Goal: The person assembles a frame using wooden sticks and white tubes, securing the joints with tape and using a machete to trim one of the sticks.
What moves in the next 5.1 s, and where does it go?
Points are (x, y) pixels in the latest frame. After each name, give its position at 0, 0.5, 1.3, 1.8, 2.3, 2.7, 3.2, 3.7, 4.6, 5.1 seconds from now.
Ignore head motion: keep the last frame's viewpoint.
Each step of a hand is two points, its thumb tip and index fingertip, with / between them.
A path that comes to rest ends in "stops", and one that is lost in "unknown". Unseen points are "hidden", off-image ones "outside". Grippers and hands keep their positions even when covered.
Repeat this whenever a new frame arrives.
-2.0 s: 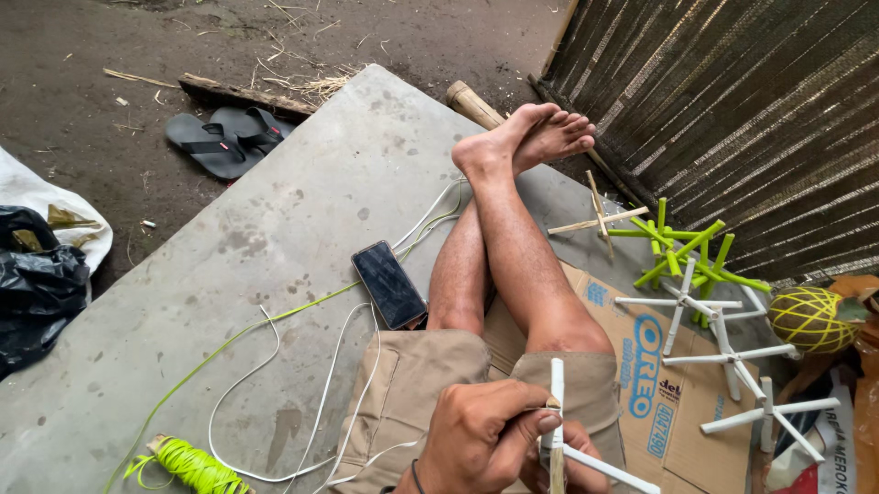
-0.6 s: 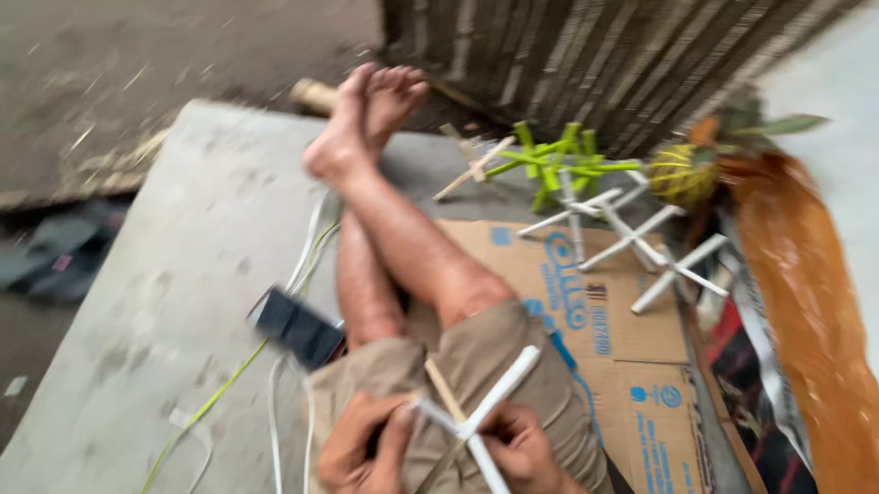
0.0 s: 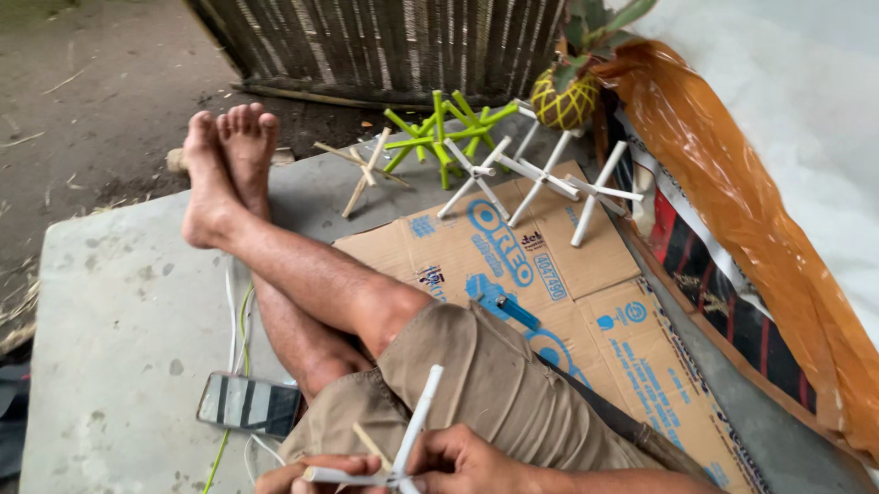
wooden stick frame wrapped in white strip: (397, 478) (410, 483) (432, 493) outside outside outside outside outside outside outside
blue lighter: (518, 313) (502, 318) (498, 300) (533, 405) (505, 433) (468, 398) (452, 444) (439, 431) (426, 427) (424, 435)
short translucent glue stick: hidden hidden hidden (467, 473) outside outside outside (372, 492) (371, 481) (375, 482)
long white plastic strip: (258, 450) outside outside outside outside outside outside outside outside outside
right hand: (413, 488)/(408, 484) (497, 328)/(499, 313) (483, 302)/(483, 294) (479, 466)/(473, 440) outside (428, 450)/(416, 400) outside/(407, 455) (430, 457)/(412, 434) (424, 446)/(416, 423) (418, 453)/(409, 433)

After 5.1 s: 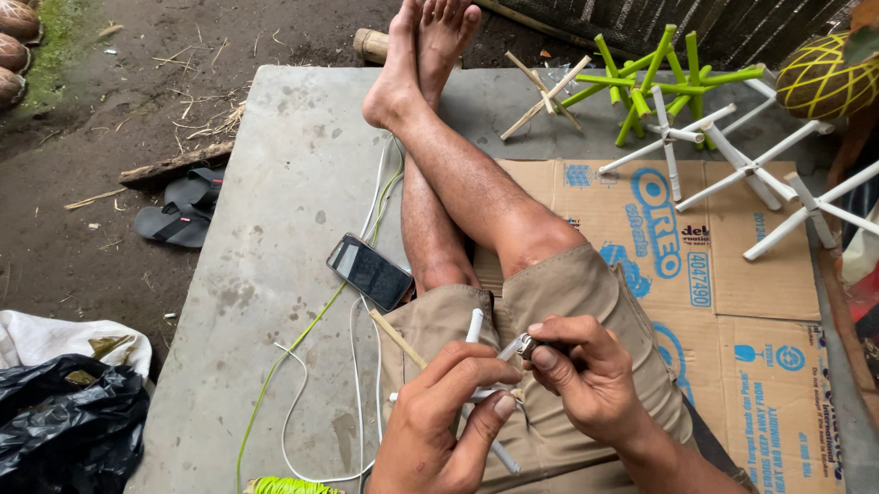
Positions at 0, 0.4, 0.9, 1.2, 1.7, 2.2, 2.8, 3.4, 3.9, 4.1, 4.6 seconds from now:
wooden stick frame wrapped in white strip: (460, 391) (461, 391) (463, 393) (462, 393) (491, 421) (509, 436) (524, 434) (520, 417) stops
blue lighter: (541, 349) (541, 349) (543, 352) (542, 351) (640, 288) (655, 305) stops
short translucent glue stick: (510, 350) (509, 350) (512, 351) (510, 352) (515, 370) (546, 390) (637, 358) (608, 380) (574, 382) (569, 383) (565, 384)
long white plastic strip: (360, 469) (361, 469) (362, 469) (361, 470) (352, 467) (390, 473) (406, 462) (402, 451) stops
left hand: (509, 401)/(511, 379) (509, 401)/(511, 379) (511, 404)/(514, 382) (511, 404)/(514, 381) (495, 412)/(512, 397) (517, 423)/(534, 417) (564, 415)/(560, 406) (552, 404)/(545, 389) (556, 413)/(550, 392) stops
right hand: (539, 355)/(537, 335) (540, 354)/(538, 334) (540, 357)/(538, 336) (542, 355)/(540, 334) (649, 285)/(658, 267) (560, 403)/(538, 379) (640, 366)/(632, 349) (628, 384)/(617, 365) (591, 386)/(577, 371) (591, 392)/(571, 372) (600, 402)/(561, 377)

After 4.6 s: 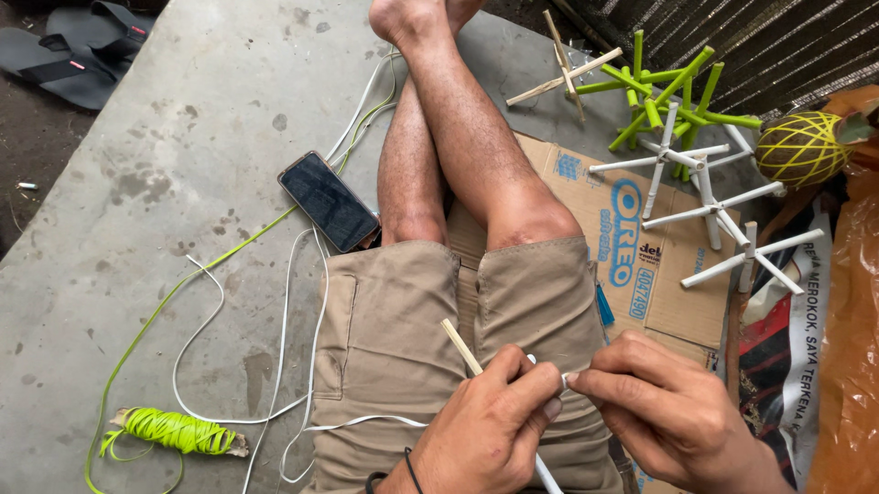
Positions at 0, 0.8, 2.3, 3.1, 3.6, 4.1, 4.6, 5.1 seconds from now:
wooden stick frame wrapped in white strip: (511, 405) (506, 404) (510, 407) (511, 409) (523, 420) stops
long white plastic strip: (364, 419) (362, 418) (370, 421) (372, 417) (385, 415) (392, 406) stops
left hand: (553, 411)/(557, 387) (547, 403)/(548, 380) (561, 370)/(545, 362) (554, 373)/(541, 376) (564, 411)/(554, 405) (572, 398)/(557, 402) (569, 394)/(553, 403) (564, 399)/(554, 407)
right hand: (600, 400)/(579, 372) (582, 392)/(570, 367) (733, 400)/(750, 400) (596, 416)/(592, 376) (592, 437)/(612, 397) (592, 434)/(619, 393) (592, 436)/(618, 394) (660, 382)/(673, 349)

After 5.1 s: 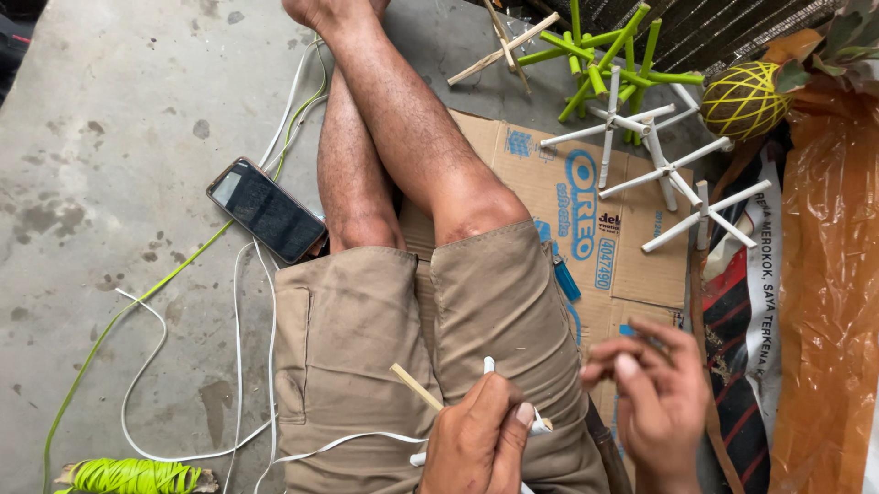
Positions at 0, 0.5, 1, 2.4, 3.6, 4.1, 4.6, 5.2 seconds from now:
wooden stick frame wrapped in white strip: (483, 429) (476, 438) (478, 476) (476, 476) (490, 448) (472, 429) (462, 369) (471, 361)
machete: (604, 446) (604, 446) (604, 446) (604, 446) (604, 446) (600, 432) (629, 390) (595, 332)
long white plastic strip: (349, 438) (336, 449) (333, 459) (331, 456) (349, 444) (319, 467) (327, 452) (347, 438)
left hand: (524, 403)/(515, 411) (506, 434)/(494, 440) (479, 476)/outside (491, 475)/outside (545, 477)/(521, 430) (518, 456)/(502, 431) (510, 381)/(497, 363) (510, 378)/(507, 366)
right hand: (620, 364)/(632, 329) (553, 383)/(552, 354) (526, 380)/(526, 358) (523, 377)/(524, 358) (603, 415)/(607, 401) (595, 433)/(604, 422) (670, 440)/(685, 438) (632, 471)/(637, 453)

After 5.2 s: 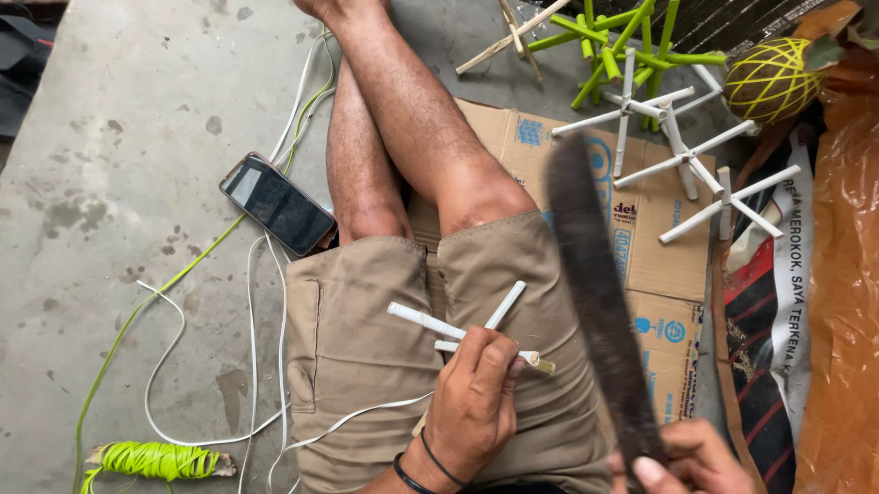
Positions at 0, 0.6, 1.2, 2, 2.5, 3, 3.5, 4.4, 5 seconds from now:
wooden stick frame wrapped in white strip: (481, 343) (481, 334) (486, 332) (492, 333) (498, 333) (498, 326) (509, 306) (509, 301) (508, 298)
machete: (604, 316) (502, 309) (519, 309) (572, 310) (649, 310) (724, 294) (725, 299) (680, 278) (670, 286)
long white plastic strip: (357, 413) (352, 404) (357, 400) (368, 404) (377, 404) (379, 401) (388, 405) stops
left hand: (520, 361)/(516, 349) (518, 377)/(530, 350) (522, 381)/(536, 356) (531, 375)/(548, 360) (538, 369)/(555, 356) (540, 364)/(560, 347) (554, 332)/(575, 306) (546, 321)/(572, 297) (549, 321)/(572, 296)
right hand: (644, 457)/(650, 441) (611, 458)/(619, 454) (610, 463)/(624, 464) (612, 476)/(621, 474) (610, 471)/(621, 471) (602, 448)/(615, 446) (605, 414)/(615, 412) (590, 380)/(611, 383) (600, 407)/(615, 413)

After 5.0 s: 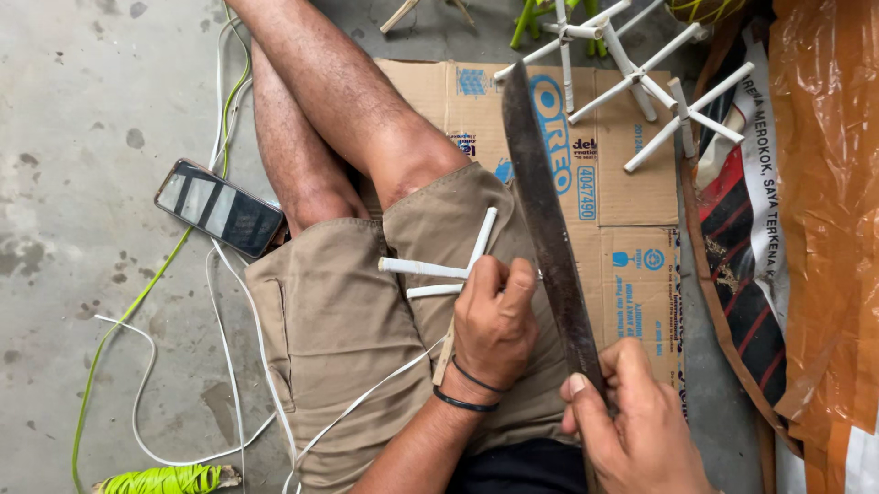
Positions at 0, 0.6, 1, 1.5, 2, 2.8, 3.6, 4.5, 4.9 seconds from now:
wooden stick frame wrapped in white strip: (467, 276) (468, 275) (469, 271) (468, 286) (453, 291) (426, 324) (413, 295) (412, 296) (419, 313)
short translucent glue stick: hidden hidden hidden hidden hidden hidden (582, 270) (478, 282) (447, 226)
machete: (554, 254) (557, 243) (546, 256) (701, 267) (616, 333) (590, 277) (590, 277) (590, 277) hidden
long white plastic strip: (360, 399) (365, 406) (360, 406) (351, 422) (369, 350) (320, 314) stops
left hand: (513, 290)/(528, 262) (511, 292)/(526, 263) (520, 290)/(525, 266) (490, 279)/(493, 293) (489, 352)/(493, 307) (467, 346)/(483, 331) (522, 312)/(513, 263) (463, 257)/(490, 222) (448, 233)/(429, 206)
right hand: (572, 369)/(588, 372) (560, 333)/(577, 331) (546, 336)/(559, 333) (666, 356)/(682, 354) (602, 420)/(623, 401) (661, 293)/(661, 275) (575, 270)/(590, 252) (536, 242)/(541, 210) (555, 226)/(566, 192)

